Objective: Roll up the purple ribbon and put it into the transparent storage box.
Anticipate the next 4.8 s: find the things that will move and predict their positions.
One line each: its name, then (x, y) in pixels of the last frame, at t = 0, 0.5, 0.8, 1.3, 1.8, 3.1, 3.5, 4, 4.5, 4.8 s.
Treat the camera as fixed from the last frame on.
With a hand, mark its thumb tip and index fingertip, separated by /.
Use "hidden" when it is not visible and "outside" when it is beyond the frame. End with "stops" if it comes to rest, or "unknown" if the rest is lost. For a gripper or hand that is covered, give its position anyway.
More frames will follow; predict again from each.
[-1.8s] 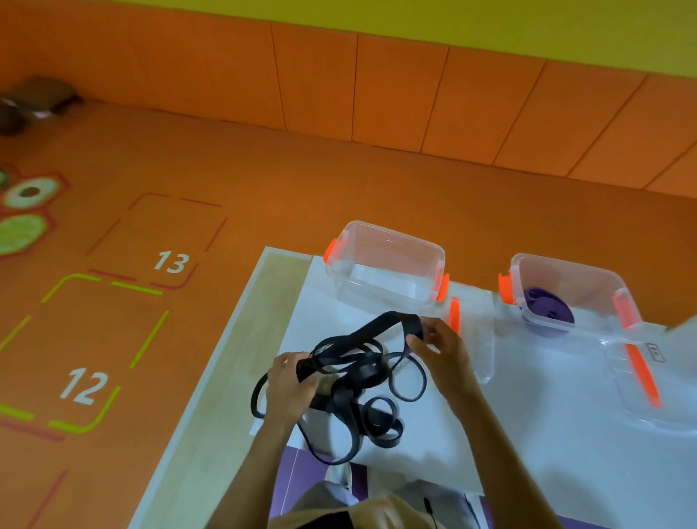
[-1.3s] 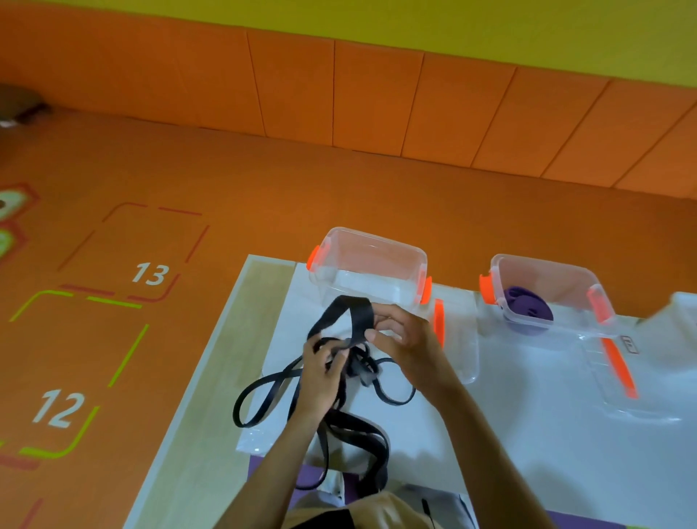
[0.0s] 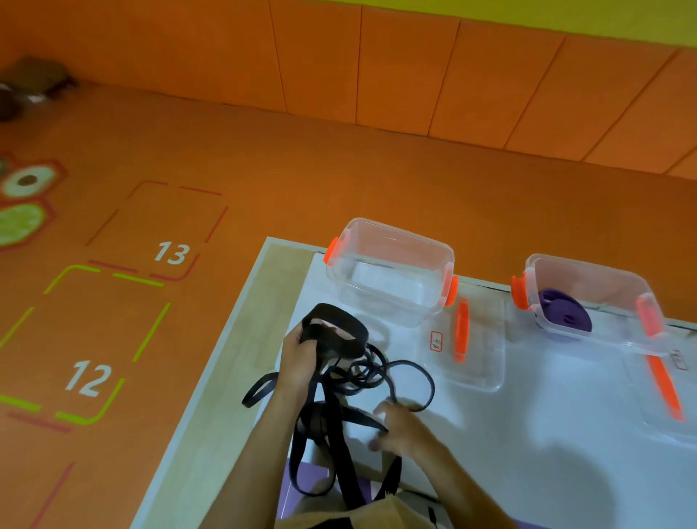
wide black ribbon: (332, 365) (326, 368) (328, 356) (311, 367) (347, 345) (370, 336) (404, 342) (394, 357) (403, 366) (403, 369)
thin black ribbon: (354, 376) (364, 370) (366, 369) (351, 374) (341, 387) (309, 382) (335, 372) (332, 370) (332, 367) (336, 363)
left hand: (319, 336)/(335, 329) (291, 305)/(308, 313) (307, 296)/(318, 302) (273, 302)/(282, 319) (276, 258)/(291, 272) (381, 361)/(376, 313) (341, 343)/(341, 307) (370, 346)/(378, 328) (338, 387)/(333, 351) (330, 375)/(330, 358)
right hand: (370, 447)/(373, 425) (433, 359)/(434, 354) (391, 387)/(390, 340) (399, 350)/(390, 353) (491, 324)/(486, 312) (342, 344)/(347, 314) (407, 333)/(407, 328) (394, 346)/(403, 322) (404, 350)/(408, 325) (417, 349)/(419, 328)

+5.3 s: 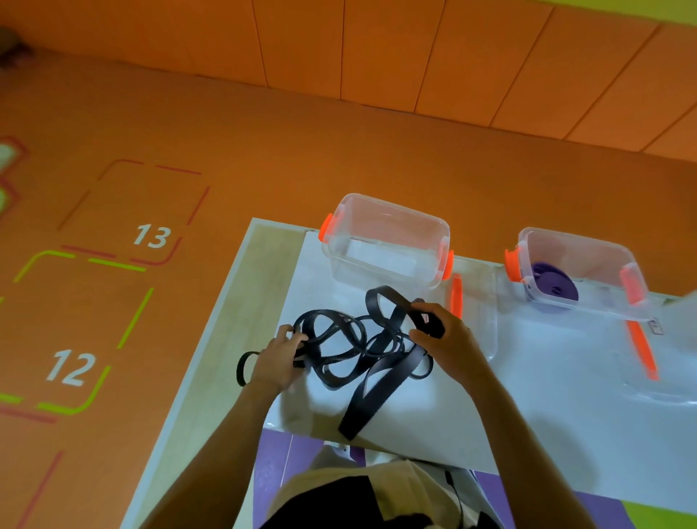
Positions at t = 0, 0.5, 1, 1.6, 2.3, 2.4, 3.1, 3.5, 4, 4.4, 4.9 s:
wide black ribbon: (401, 349) (415, 353) (412, 360) (407, 357) (424, 335) (422, 339) (443, 349) (421, 351) (417, 350) (420, 358) (444, 337)
thin black ribbon: (330, 345) (332, 341) (315, 340) (330, 342) (331, 340) (331, 342) (351, 348) (330, 356) (338, 346) stops
left hand: (300, 366)/(305, 338) (279, 330)/(288, 321) (279, 298)/(279, 298) (309, 326)/(307, 330) (292, 344)/(287, 330) (288, 355)/(291, 328) (337, 372)/(325, 332) (354, 350)/(346, 304) (425, 343)/(408, 288) (398, 311)/(381, 293) (447, 332)/(431, 276)
right hand: (412, 329)/(413, 307) (427, 335)/(427, 313) (420, 345)/(422, 321) (411, 366)/(414, 339) (443, 317)/(438, 295) (449, 311)/(442, 292) (458, 320)/(453, 301) (415, 320)/(416, 298) (426, 311)/(431, 291) (451, 326)/(454, 301) (450, 299)/(454, 286)

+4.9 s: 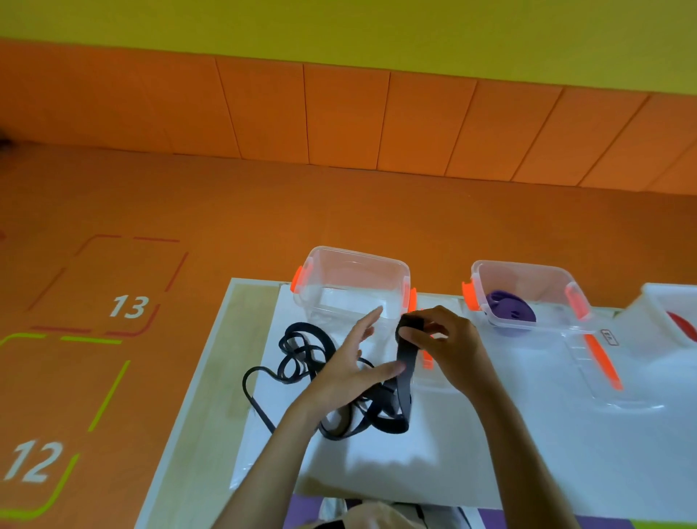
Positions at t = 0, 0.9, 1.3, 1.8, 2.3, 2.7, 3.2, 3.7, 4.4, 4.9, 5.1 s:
wide black ribbon: (403, 365) (381, 347) (385, 345) (378, 344) (377, 329) (379, 325) (393, 302) (390, 298) (395, 265) (385, 286) (395, 284)
left hand: (404, 360)/(387, 311) (393, 329)/(383, 303) (393, 334)/(382, 313) (395, 338)/(373, 307) (393, 324)/(381, 296) (389, 320)/(379, 298) (390, 294)/(386, 282) (389, 299)/(387, 284) (386, 275)/(383, 249) (381, 293)/(382, 266) (395, 287)/(397, 256)
right hand: (404, 330)/(405, 318) (405, 303)/(404, 315) (406, 305)/(407, 306) (398, 316)/(392, 324) (396, 307)/(392, 318) (402, 302)/(397, 300) (415, 294)/(403, 296) (393, 309)/(392, 294) (415, 261)/(402, 248) (401, 289)/(395, 274) (418, 271)/(409, 269)

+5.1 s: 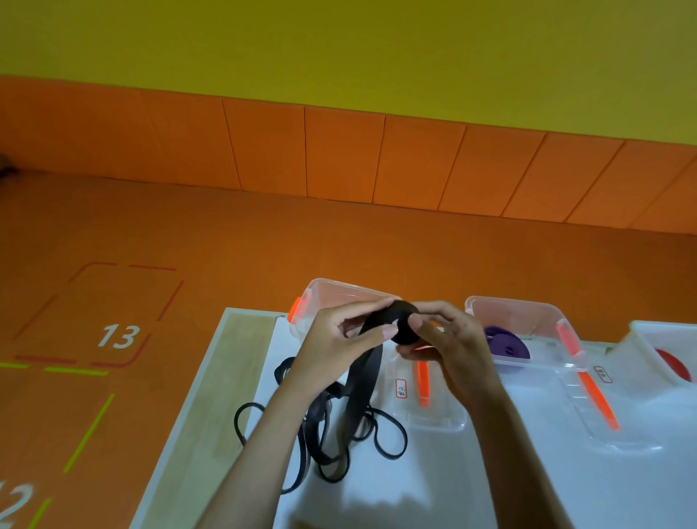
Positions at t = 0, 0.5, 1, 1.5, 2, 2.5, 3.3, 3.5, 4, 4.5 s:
wide black ribbon: (392, 324) (395, 321) (389, 323) (400, 329) (403, 332) (403, 318) (408, 306) (400, 322) (392, 322) (398, 306)
left hand: (392, 327)/(394, 297) (397, 319)/(397, 298) (391, 329)/(389, 304) (393, 343)/(397, 314) (397, 336)/(398, 314) (398, 327)/(394, 296) (402, 317)/(392, 291) (393, 324)/(397, 302) (383, 323)/(381, 301) (395, 310)/(392, 284)
right hand: (414, 313)/(405, 309) (413, 323)/(404, 312) (411, 330)/(403, 315) (421, 339)/(412, 322) (417, 336)/(414, 322) (417, 323)/(412, 307) (418, 317)/(423, 296) (403, 334)/(408, 312) (402, 320)/(399, 305) (414, 307)/(407, 293)

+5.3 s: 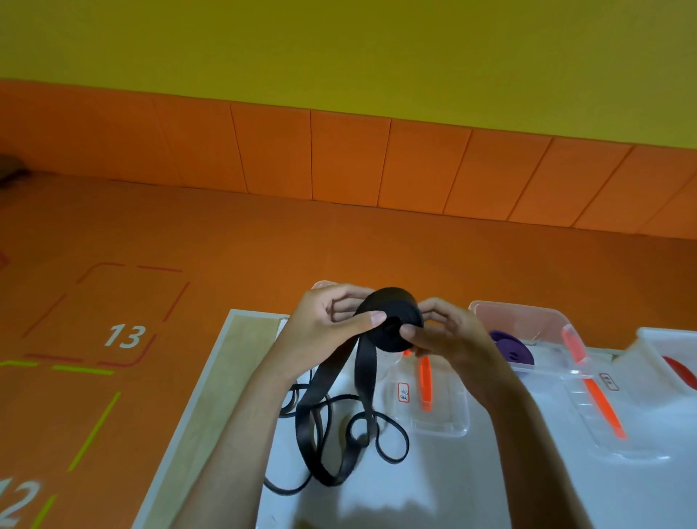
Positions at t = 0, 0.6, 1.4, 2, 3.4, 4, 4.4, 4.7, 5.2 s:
wide black ribbon: (390, 320) (399, 316) (389, 335) (394, 332) (372, 338) (387, 338) (389, 336) (399, 336) (428, 351)
left hand: (379, 316)/(380, 295) (386, 321)/(382, 294) (385, 329)/(376, 300) (378, 334)/(379, 311) (365, 317)/(361, 308) (369, 328)/(368, 315) (359, 355)/(353, 328) (331, 390)/(324, 392) (304, 371)/(303, 389)
right hand: (403, 327)/(406, 322) (407, 317)/(409, 318) (404, 336)/(398, 330) (397, 350)/(407, 331) (372, 347)/(368, 326) (383, 339)/(384, 313) (394, 313)/(387, 307) (408, 311)/(400, 305) (451, 321)/(439, 325)

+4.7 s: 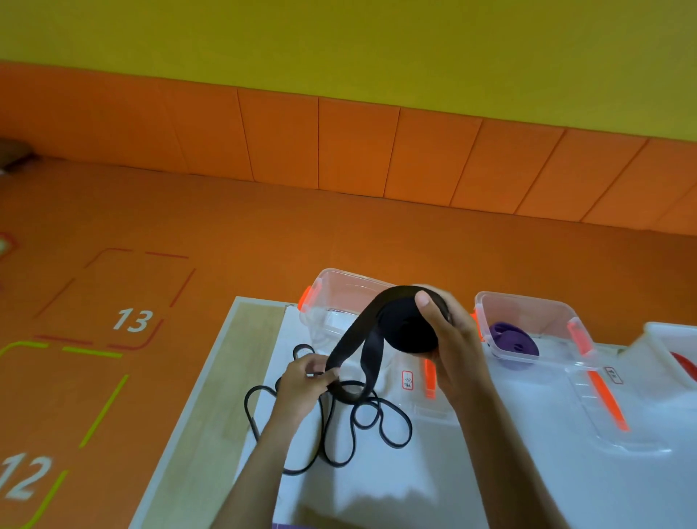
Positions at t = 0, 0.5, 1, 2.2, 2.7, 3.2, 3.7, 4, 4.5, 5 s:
wide black ribbon: (407, 322) (436, 337) (401, 351) (381, 346) (410, 321) (433, 327) (436, 318) (415, 319) (389, 306) (358, 305)
left hand: (337, 374)/(331, 376) (312, 354)/(311, 372) (369, 359)/(364, 307) (357, 344)/(356, 328) (381, 316)/(380, 309) (413, 321)/(404, 309) (420, 317)/(406, 306) (397, 310)/(382, 303) (369, 300)/(353, 306) (346, 292)/(344, 297)
right hand: (418, 296)/(409, 290) (460, 308)/(448, 312) (395, 331)/(392, 320) (391, 351)/(400, 343) (415, 330)/(427, 339) (433, 328)/(429, 305) (447, 302)/(438, 303) (432, 312)/(432, 306) (407, 309)/(409, 308) (368, 312)/(380, 309)

